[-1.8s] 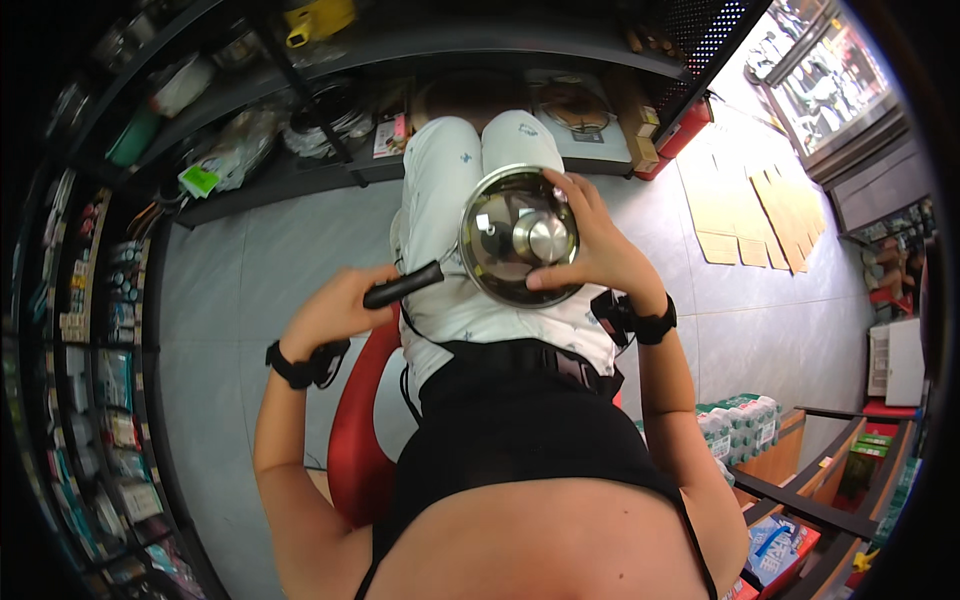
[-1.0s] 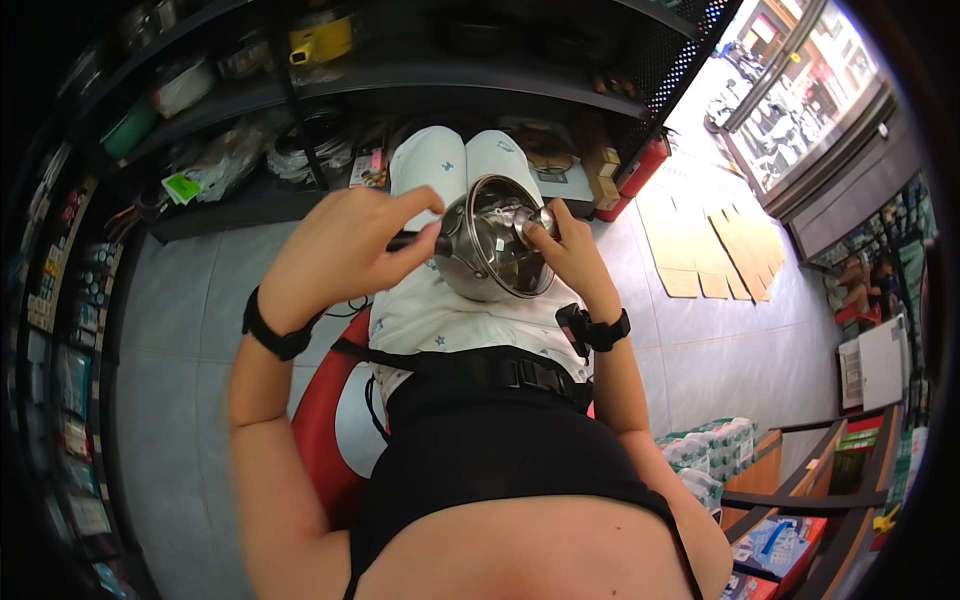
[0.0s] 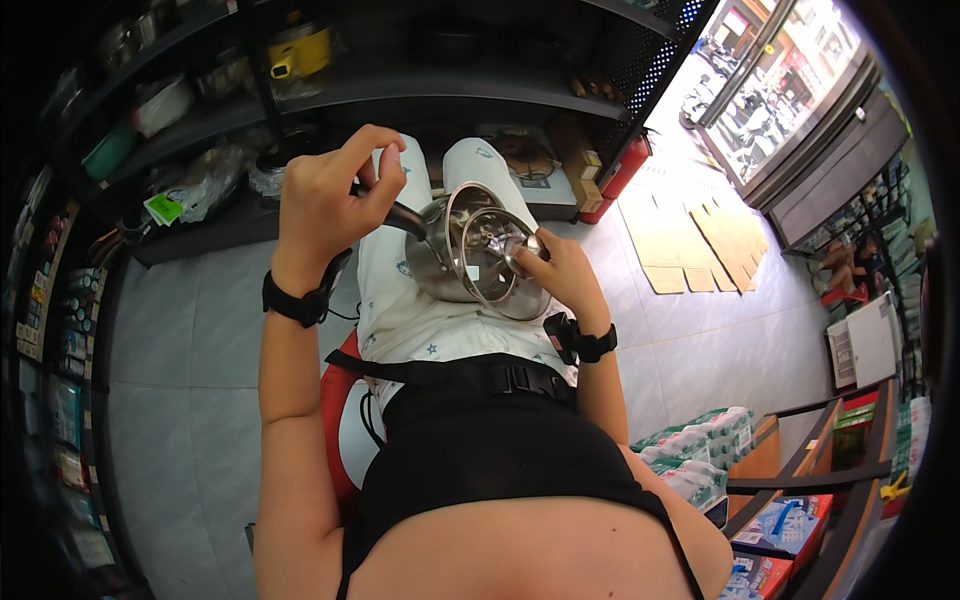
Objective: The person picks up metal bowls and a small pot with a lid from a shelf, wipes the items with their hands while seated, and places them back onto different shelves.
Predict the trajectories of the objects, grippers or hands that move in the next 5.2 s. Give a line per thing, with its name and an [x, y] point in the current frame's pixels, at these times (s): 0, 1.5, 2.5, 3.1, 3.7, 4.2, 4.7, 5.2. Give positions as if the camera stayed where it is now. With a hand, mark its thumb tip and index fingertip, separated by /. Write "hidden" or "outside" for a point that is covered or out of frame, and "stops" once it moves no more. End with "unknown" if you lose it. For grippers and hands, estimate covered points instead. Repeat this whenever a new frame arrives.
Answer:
small steel saucepan with black handle: [450, 244] [486, 252] [460, 233] [454, 238] [452, 239] [469, 240] stops
glass lid with steel knob: [506, 264] [618, 219] [466, 229] stops
left hand: [383, 148]/[391, 146] [466, 174]/[460, 196] [319, 164]/[311, 195] [313, 172]/[306, 194] [316, 168]/[306, 177] [277, 520]/[291, 489] [293, 571]/[339, 575] [271, 535]/[311, 549]
right hand: [517, 251]/[539, 261] [631, 245]/[661, 232] [463, 227]/[489, 199] [458, 243]/[471, 205] [451, 245]/[469, 201] [460, 251]/[475, 206] stops

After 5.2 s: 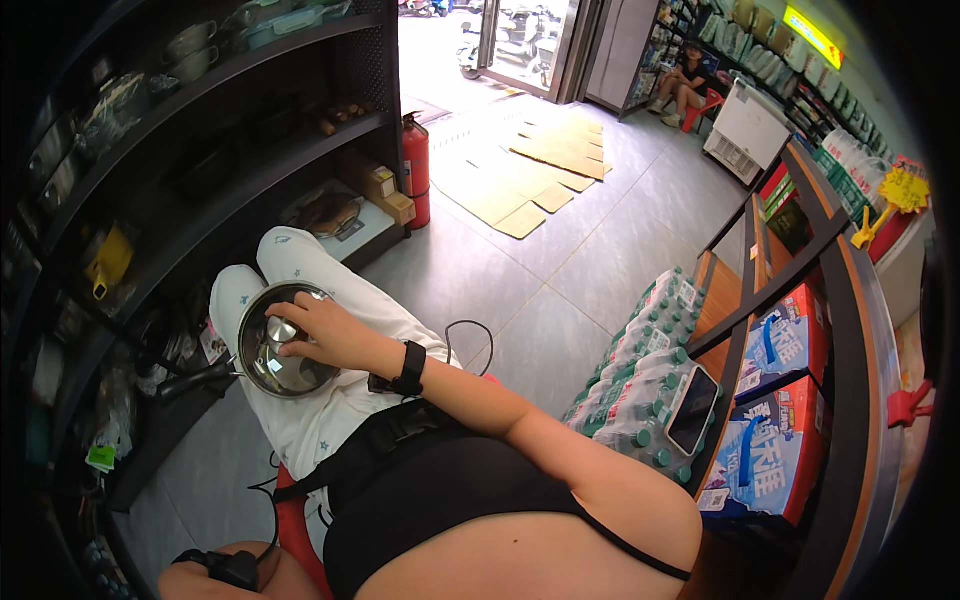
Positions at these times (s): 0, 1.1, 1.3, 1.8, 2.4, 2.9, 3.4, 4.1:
left hand: outside [221, 366]/[206, 342] [259, 373]/[236, 328] [270, 394]/[242, 319] [266, 395]/[244, 316] [266, 397]/[242, 323] [268, 398]/[258, 367] [267, 380]/[252, 360]
right hand: [286, 355]/[272, 314] [298, 347]/[287, 299] [321, 330]/[314, 277] [348, 326]/[338, 292] [350, 317]/[337, 289] [350, 313]/[334, 285] [340, 309]/[330, 279] [341, 301]/[341, 292]

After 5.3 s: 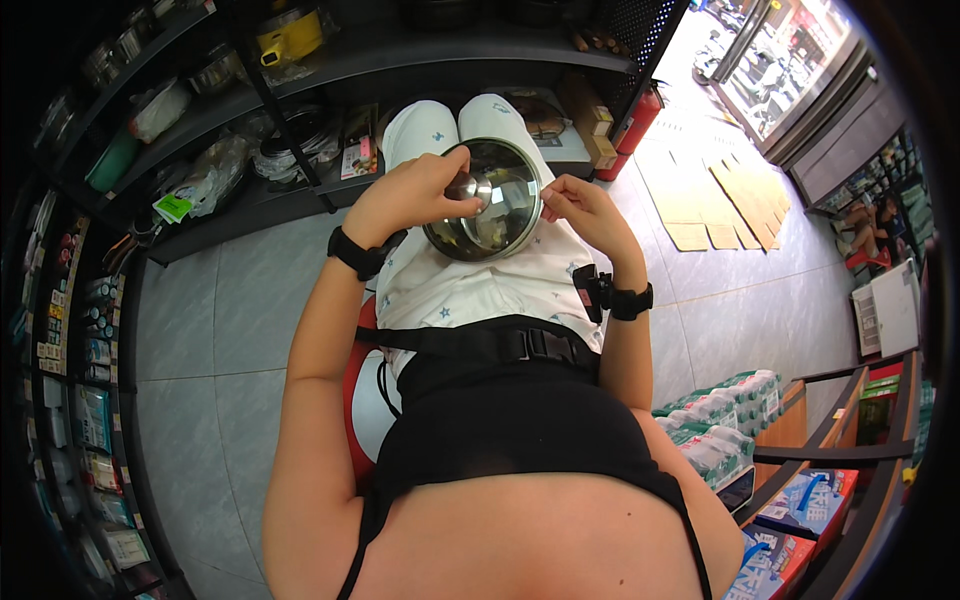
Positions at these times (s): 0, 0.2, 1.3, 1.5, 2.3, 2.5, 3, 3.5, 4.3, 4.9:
small steel saucepan with black handle: [483, 206] [484, 206] [478, 204] [474, 204] [478, 204] [478, 203] [488, 179] [459, 133] [320, 48] [359, 44]
glass lid with steel knob: [480, 196] [483, 197] [477, 196] [472, 195] [475, 197] [475, 195] [487, 159] [461, 118] [305, 36] [353, 23]
left hand: [482, 204]/[458, 178] [477, 205]/[456, 177] [478, 204]/[461, 171] [472, 213]/[451, 173] [422, 232]/[388, 220] [420, 231]/[389, 218] [423, 186]/[381, 186] [364, 184]/[336, 191] [302, 58]/[280, 79] [341, 51]/[331, 63]
right hand: [544, 194]/[544, 203] [545, 197]/[542, 203] [534, 198]/[536, 215] [527, 199]/[541, 219] [532, 201]/[544, 221] [533, 201]/[544, 221] [559, 176]/[563, 200] [493, 107]/[498, 119] [385, 46]/[376, 37] [457, 82]/[447, 83]

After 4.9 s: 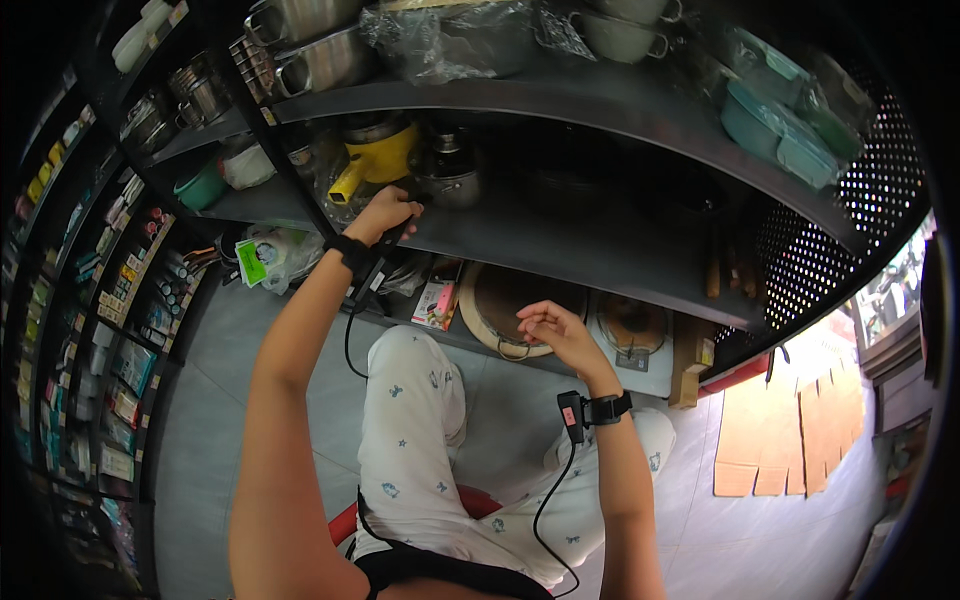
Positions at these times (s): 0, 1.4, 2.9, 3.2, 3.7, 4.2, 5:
small steel saucepan with black handle: [454, 183] [459, 163] stops
slotted metal tool with wooden handle: hidden [727, 260] [713, 333] [705, 339] [672, 345] [657, 345] [655, 343]
left hand: [422, 203]/[412, 209] [661, 424]/[672, 421] [577, 282]/[578, 290] [586, 276]/[584, 285] [580, 270]/[578, 279] stops
right hand: [530, 321]/[520, 314] [696, 278]/[720, 273] [711, 398]/[709, 362] [682, 385]/[691, 366] [666, 392]/[682, 384] [657, 391]/[672, 381] [653, 389]/[669, 380]

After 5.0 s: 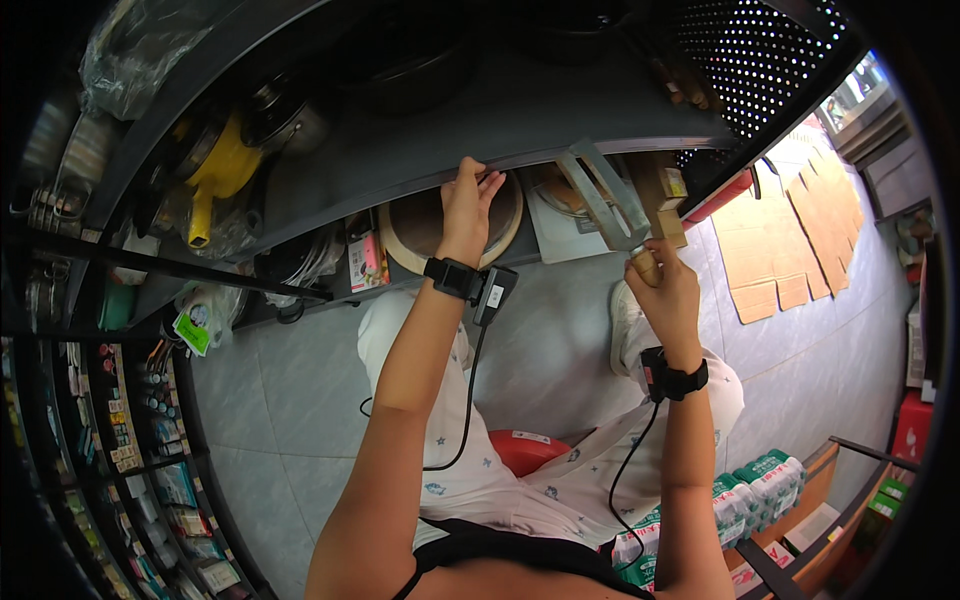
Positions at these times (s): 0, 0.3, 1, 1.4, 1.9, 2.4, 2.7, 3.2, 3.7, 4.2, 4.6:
slotted metal tool with wooden handle: [614, 210] [608, 208] [591, 205] [597, 203] [612, 201] [625, 205] [627, 204] [622, 202] [613, 206] [601, 205] [599, 210]
left hand: [477, 162]/[481, 169] [476, 165]/[479, 170] [477, 169]/[479, 171] [476, 163]/[481, 170] [478, 160]/[483, 167] [513, 157]/[513, 175] [514, 149]/[519, 171] [526, 153]/[525, 167] stops
right hand: [634, 266]/[649, 248] [630, 265]/[643, 246] [610, 258]/[626, 241] [611, 258]/[630, 238] [624, 253]/[644, 238] [623, 258]/[645, 245] [626, 256]/[647, 244] [626, 259]/[647, 245] [619, 261]/[638, 246] [613, 262]/[630, 246] [614, 266]/[629, 247]

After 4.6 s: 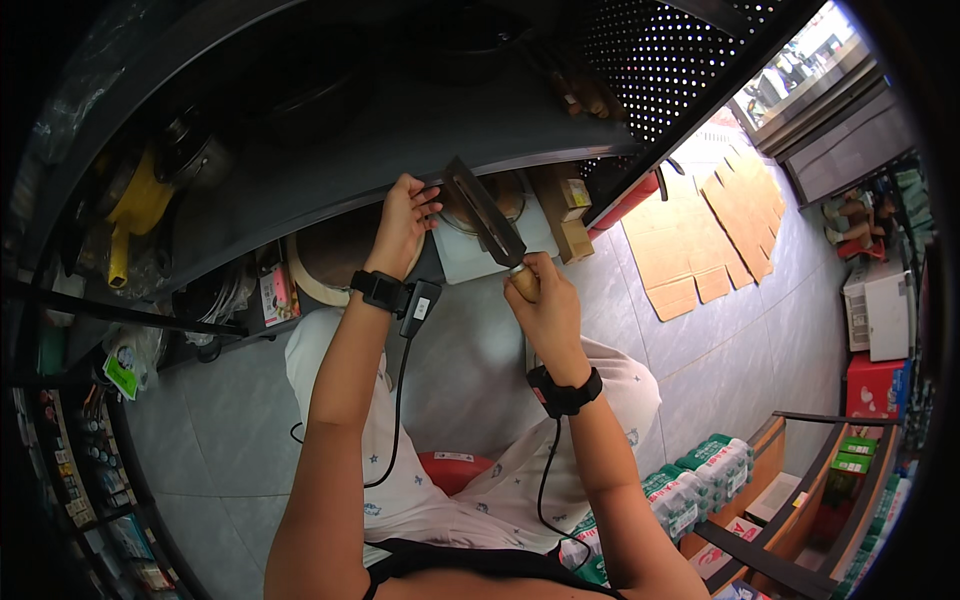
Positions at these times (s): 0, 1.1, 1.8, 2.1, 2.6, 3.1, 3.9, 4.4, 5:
slotted metal tool with wooden handle: [494, 226] [490, 235] [498, 232] [500, 226] [499, 232] [492, 238] [523, 221] [579, 210] [549, 229]
right hand: [513, 281]/[526, 261] [500, 283]/[519, 273] [506, 280]/[523, 272] [509, 280]/[527, 267] [509, 283]/[527, 271] [511, 285]/[528, 273] [535, 276]/[550, 258] [540, 250]/[538, 247] [541, 242]/[532, 259]

